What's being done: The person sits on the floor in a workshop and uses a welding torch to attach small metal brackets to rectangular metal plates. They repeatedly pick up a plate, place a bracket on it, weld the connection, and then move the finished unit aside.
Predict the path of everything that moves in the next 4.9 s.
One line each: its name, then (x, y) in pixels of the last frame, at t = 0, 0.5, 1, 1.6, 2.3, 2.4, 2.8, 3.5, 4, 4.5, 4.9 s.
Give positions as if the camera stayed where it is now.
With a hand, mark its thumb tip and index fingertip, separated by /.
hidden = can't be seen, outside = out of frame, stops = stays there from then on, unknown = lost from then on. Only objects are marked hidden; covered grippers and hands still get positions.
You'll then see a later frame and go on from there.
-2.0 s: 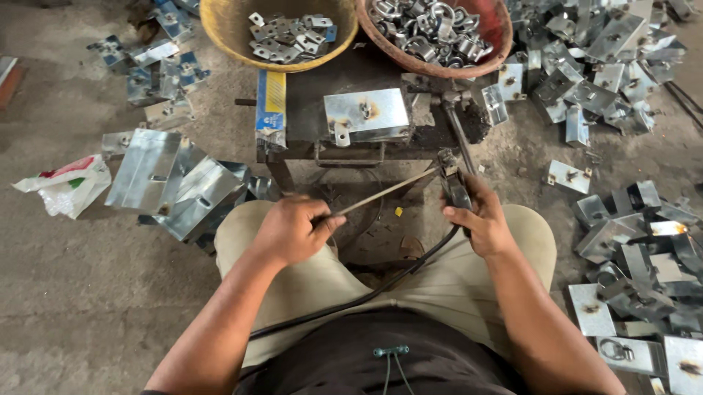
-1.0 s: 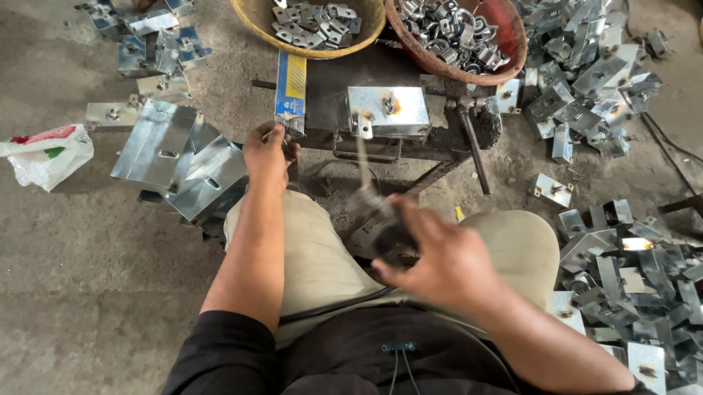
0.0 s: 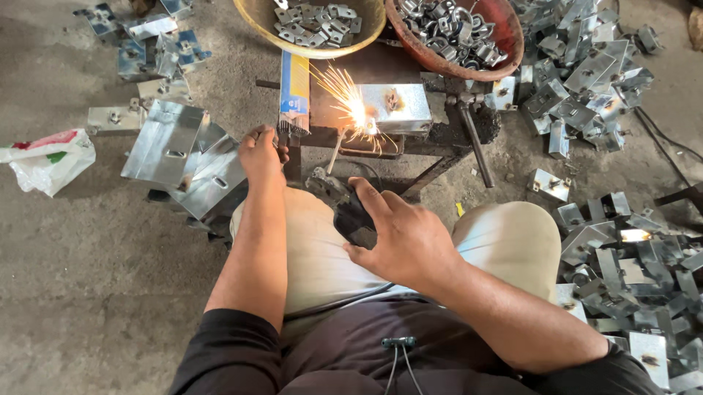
black welding electrode holder: (345, 206) (343, 210) (366, 196) (349, 219) (344, 219) (344, 220) (338, 220) (336, 220) (336, 219) (582, 133) (532, 180)
thin welding rod: (335, 153) (336, 150) (336, 161) (337, 174) (333, 169) (335, 162) (329, 165) (328, 162) (330, 164) (567, 65) (525, 96)
left hand: (269, 131)/(269, 128) (272, 129)/(272, 129) (270, 127)/(269, 126) (270, 123)/(271, 133) (269, 122)/(270, 135) (268, 123)/(270, 135) (267, 124)/(268, 129) (267, 124)/(267, 132) (252, 129)/(262, 124) (295, 132)/(301, 134) (432, 166)/(435, 136)
right hand: (347, 250)/(359, 176) (348, 249)/(354, 178) (355, 227)/(385, 160) (361, 256)/(358, 194) (355, 259)/(353, 194) (356, 260)/(352, 195) (351, 261)/(346, 196) (348, 258)/(342, 194) (350, 261)/(345, 196) (564, 159)/(587, 115) (555, 171)/(532, 161)

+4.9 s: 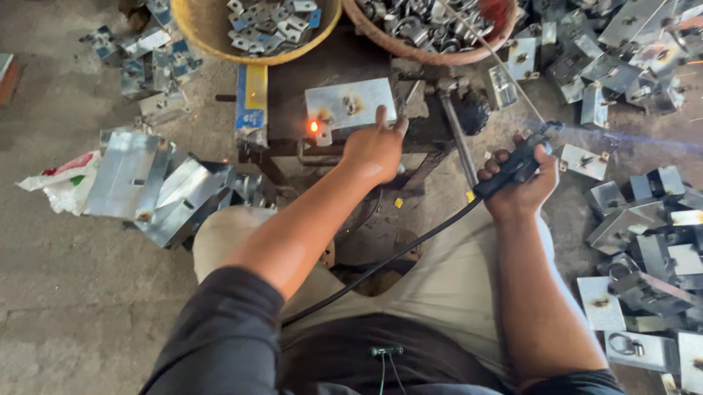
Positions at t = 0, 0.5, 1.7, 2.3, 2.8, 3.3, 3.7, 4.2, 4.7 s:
black welding electrode holder: (516, 165) (518, 163) (494, 167) (504, 159) (507, 163) (509, 160) (507, 159) (484, 178) (449, 188)
thin welding rod: (500, 64) (501, 49) (438, 95) (459, 101) (475, 101) (464, 100) (456, 99) (416, 106) (375, 127)
rectangular metal plate with scorched center: (350, 105) (338, 104) (338, 119) (340, 102) stops
small metal bracket with hole: hidden hidden hidden hidden hidden (293, 149) (297, 144) (316, 131) (317, 126)
left hand: (397, 158)/(400, 123) (384, 116)/(403, 94) (305, 155)/(303, 81) (284, 139)/(275, 137) (288, 164)/(285, 144) (293, 155)/(292, 150) (293, 145)/(293, 149) (311, 138)/(314, 140) (314, 135)/(316, 142)
right hand: (541, 152)/(516, 140) (543, 152)/(519, 140) (463, 173)/(494, 156) (471, 172)/(505, 135) (483, 168)/(513, 136) (480, 172)/(508, 135) (480, 173)/(507, 140) (451, 196)/(500, 148) (420, 213)/(458, 162)

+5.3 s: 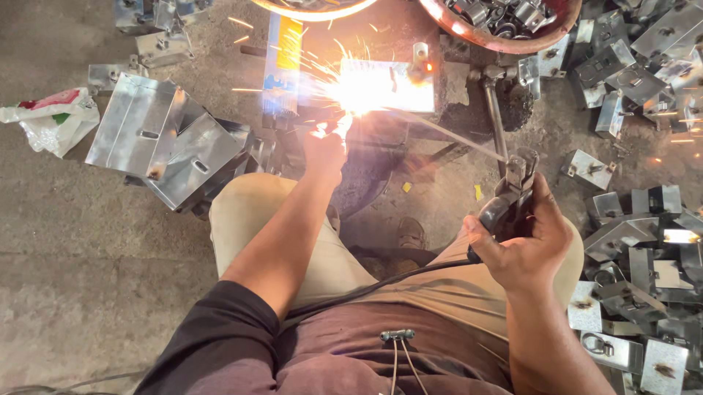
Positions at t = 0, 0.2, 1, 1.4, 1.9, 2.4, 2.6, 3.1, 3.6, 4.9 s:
black welding electrode holder: (505, 204) (505, 203) (529, 194) (523, 196) (507, 205) (496, 208) (350, 243) (243, 233) (235, 225) (225, 213)
thin welding rod: (445, 132) (456, 138) (468, 128) (456, 126) (447, 137) (458, 109) (326, 167) (242, 158) (235, 163) (230, 157)
left hand: (346, 119)/(340, 124) (343, 125)/(342, 119) (341, 124)/(343, 122) (349, 121)/(347, 128) (353, 117)/(351, 122) (352, 116)/(353, 123) (356, 121)/(359, 131) (388, 200)/(379, 189) (305, 181)/(322, 154) (297, 216)/(297, 182)
right hand: (472, 219)/(511, 175) (471, 219)/(504, 182) (495, 209)/(522, 191) (493, 210)/(519, 182) (470, 220)/(509, 211) (467, 234)/(496, 183) (351, 277)/(372, 219) (257, 272)/(243, 216) (246, 258)/(238, 206) (236, 246)/(231, 191)

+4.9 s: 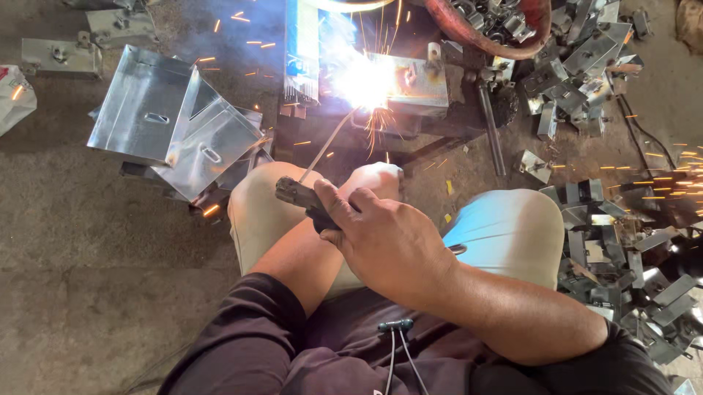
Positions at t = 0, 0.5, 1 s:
black welding electrode holder: (314, 203) (318, 199) (628, 181)
thin welding rod: (326, 144) (330, 143) (583, 34)
left hand: (324, 213)/(321, 178) (345, 178)/(349, 152) (402, 138)/(399, 129)
right hand: (325, 239)/(322, 180) (328, 233)/(325, 174) (677, 184)/(629, 167)

